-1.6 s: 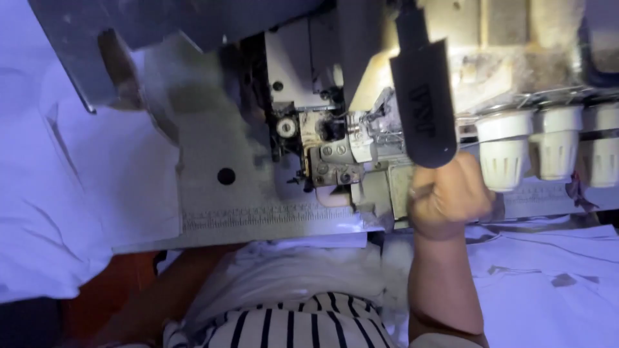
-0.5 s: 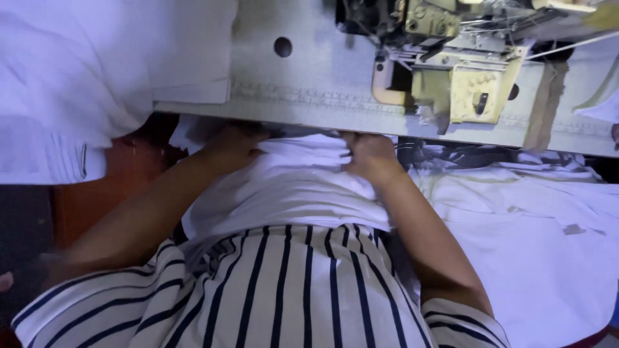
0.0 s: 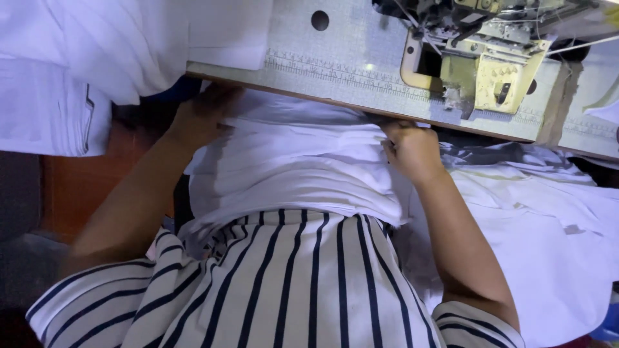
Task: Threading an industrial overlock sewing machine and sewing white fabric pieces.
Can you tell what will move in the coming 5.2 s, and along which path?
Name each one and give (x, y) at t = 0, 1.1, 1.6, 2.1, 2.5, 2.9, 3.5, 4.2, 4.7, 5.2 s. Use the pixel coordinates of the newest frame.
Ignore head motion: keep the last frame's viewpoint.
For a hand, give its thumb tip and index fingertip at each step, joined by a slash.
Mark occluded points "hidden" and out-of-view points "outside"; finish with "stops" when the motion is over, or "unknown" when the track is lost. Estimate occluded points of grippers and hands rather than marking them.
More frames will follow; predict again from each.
stack of white fabric pieces: (295, 159) (298, 184) (297, 182) (339, 188) (334, 187) stops
left hand: (234, 124)/(246, 94) (231, 129)/(222, 118) (232, 139)/(219, 102) (349, 139)/(353, 140) (467, 117)/(471, 124) (502, 56)/(510, 42) (535, 56)/(548, 41) (494, 96)/(519, 88) (512, 141)/(510, 138) outside
right hand: (385, 145)/(386, 137) (382, 162)/(394, 160) (459, 147)/(478, 135) outside outside outside (587, 67)/(602, 64) outside outside outside

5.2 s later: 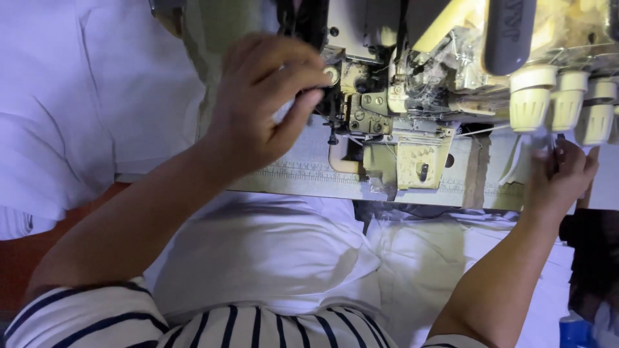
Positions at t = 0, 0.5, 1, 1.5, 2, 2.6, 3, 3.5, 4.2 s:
long metal tweezers: (552, 157) (446, 179) (455, 163) (435, 118) (464, 184) (403, 227) (407, 230) (395, 271) (426, 138)
white sewing thread: hidden hidden (374, 84) (363, 74) (426, 106) (407, 121) (392, 139) (395, 127) (401, 110)
left hand: (319, 87)/(329, 84) (379, 74)/(375, 85) (350, 102)/(344, 105) (328, 84)/(328, 88) (373, 161)/(376, 159) (371, 164)/(373, 169) (410, 136)/(369, 109) (351, 139)/(373, 152) (383, 152)/(387, 164)
right hand: (551, 155)/(561, 144) (425, 159)/(428, 155) (432, 162)/(435, 152) (411, 105)/(419, 99) (413, 170)/(407, 172) (385, 193)/(379, 197) (379, 200)/(379, 207) (370, 233)/(367, 236) (391, 116)/(405, 102)

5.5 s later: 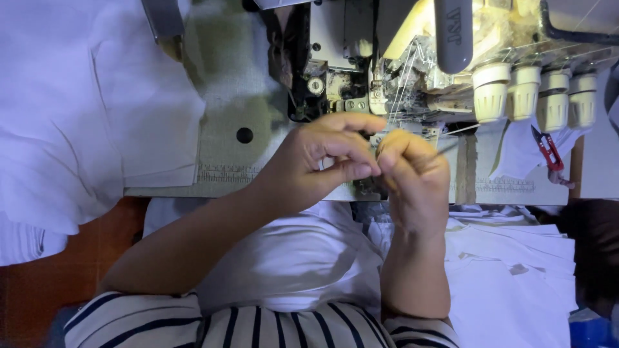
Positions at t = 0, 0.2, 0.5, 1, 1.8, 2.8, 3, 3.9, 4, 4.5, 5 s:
red thread snips: (547, 149) (547, 149) (547, 149) (547, 149) (547, 149) (561, 153) (563, 154) (388, 175) (388, 172) (386, 177) (353, 162)
long metal tweezers: (430, 158) (403, 183) (377, 207) (412, 131) (424, 177) (547, 147) (559, 145) (411, 172) (409, 171) (412, 179) (388, 162)
hinged sewing machine front cover: (405, 158) (405, 158) (405, 162) (418, 113) (430, 116) stops
white sewing thread: (395, 111) (394, 116) (371, 135) (366, 139) (375, 150) (376, 142) (365, 140) (350, 148) (350, 147) (359, 141) (354, 146)
left hand: (368, 167)/(379, 165) (373, 166)/(384, 170) (346, 151)/(357, 150) (358, 168)/(368, 165) (370, 182)/(372, 181) (363, 156)/(356, 146) (359, 159)/(351, 151) (340, 163)/(341, 155) (338, 162)/(338, 151) (350, 155)/(357, 150) (344, 162)/(345, 177)
right hand: (385, 153)/(387, 169) (375, 192)/(376, 191) (382, 189)/(389, 175) (428, 97)/(427, 115) (398, 151)/(379, 137) (538, 148)/(552, 148) (551, 146)/(560, 139) (385, 171)/(372, 170) (385, 170)/(374, 169) (385, 175)/(373, 174) (355, 164)/(362, 178)

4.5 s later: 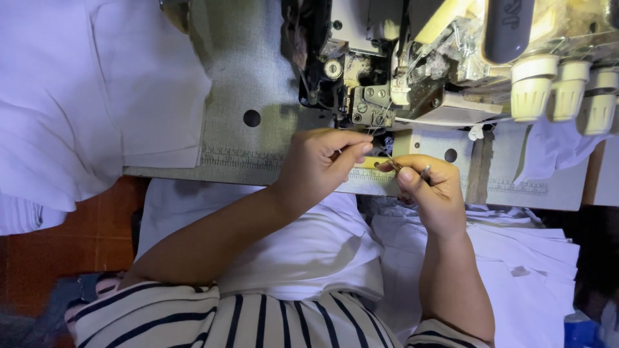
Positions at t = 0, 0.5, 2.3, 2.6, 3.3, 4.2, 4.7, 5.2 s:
red thread snips: (400, 170) (368, 152) (545, 145) stops
long metal tweezers: (427, 174) (402, 154) hidden hidden (541, 198) (512, 198) (470, 169) (476, 182)
white sewing thread: (374, 130) (370, 135) (402, 80) (400, 83) (400, 99) (392, 93) (392, 95) (424, 85)
left hand: (363, 145)/(372, 140) (357, 152)/(357, 167) (380, 95)/(384, 107) (362, 102)/(383, 108) (350, 117)/(376, 125) (356, 112)/(375, 122) (356, 113)/(376, 123) (323, 75)/(327, 40)
right hand: (398, 168)/(385, 166) (367, 154)/(373, 170) unknown

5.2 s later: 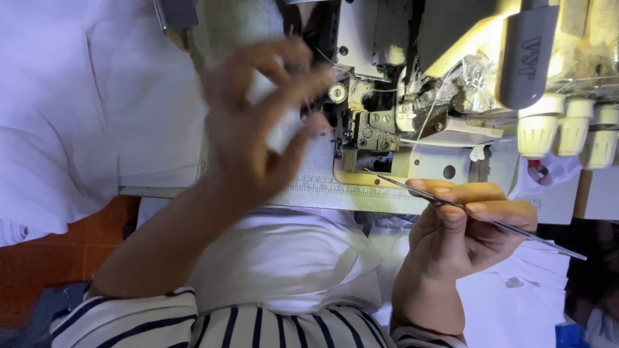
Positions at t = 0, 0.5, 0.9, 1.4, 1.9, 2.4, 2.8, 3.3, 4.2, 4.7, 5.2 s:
long metal tweezers: (474, 213) (483, 231) (488, 258) (493, 249) (473, 209) (433, 158) (438, 158) (439, 160) stops
white sewing thread: (426, 121) (423, 140) (409, 153) (412, 153) (402, 81) (405, 84) (403, 84) (404, 83) (415, 87) stops
left hand: (324, 107)/(328, 72) (374, 172)/(380, 175) (380, 191)/(390, 188) (383, 191)/(395, 188) (391, 99)/(376, 111) (384, 106)/(383, 108) (383, 106)/(383, 113) (383, 103)/(383, 112) (386, 118)/(392, 123) (385, 111)/(388, 123) (383, 110)/(387, 124)
right hand: (457, 211)/(483, 209) (456, 221)/(483, 222) (489, 264)/(497, 262) (451, 239)/(494, 244) (459, 197)/(487, 220) (428, 138)/(438, 162) stops

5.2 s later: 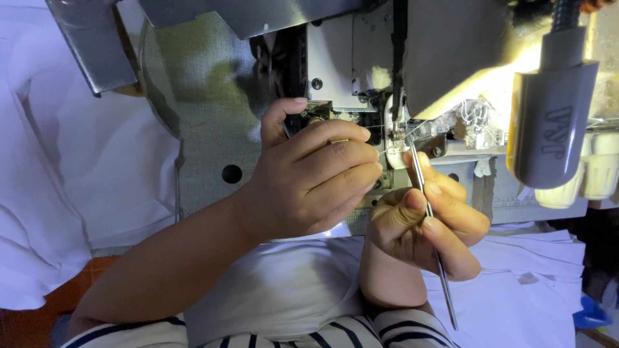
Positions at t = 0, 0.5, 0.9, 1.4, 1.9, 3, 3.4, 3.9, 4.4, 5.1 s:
long metal tweezers: (432, 227) (434, 227) (434, 226) (433, 222) (432, 221) (451, 233) (442, 244) (429, 226) (478, 261) (483, 254)
white sewing thread: (397, 141) (397, 141) (397, 142) (381, 126) (372, 129) (384, 136) (383, 139) (387, 136) (355, 142) (377, 154)
left hand: (364, 165)/(371, 175) (365, 165)/(370, 174) (364, 165)/(371, 174) (373, 176)/(381, 178) (369, 173)/(375, 178) (368, 184)/(370, 186) (366, 179)/(370, 186) (361, 179)/(364, 189) (350, 133)/(390, 142) (352, 179)/(352, 145)
right hand: (424, 198)/(437, 227) (422, 201)/(438, 229) (426, 198)/(439, 224) (424, 195)/(437, 221) (422, 198)/(438, 226) (406, 186)/(454, 205) (424, 195)/(455, 238) (402, 166)/(424, 188) (445, 237)/(481, 261) (466, 234)/(498, 258)

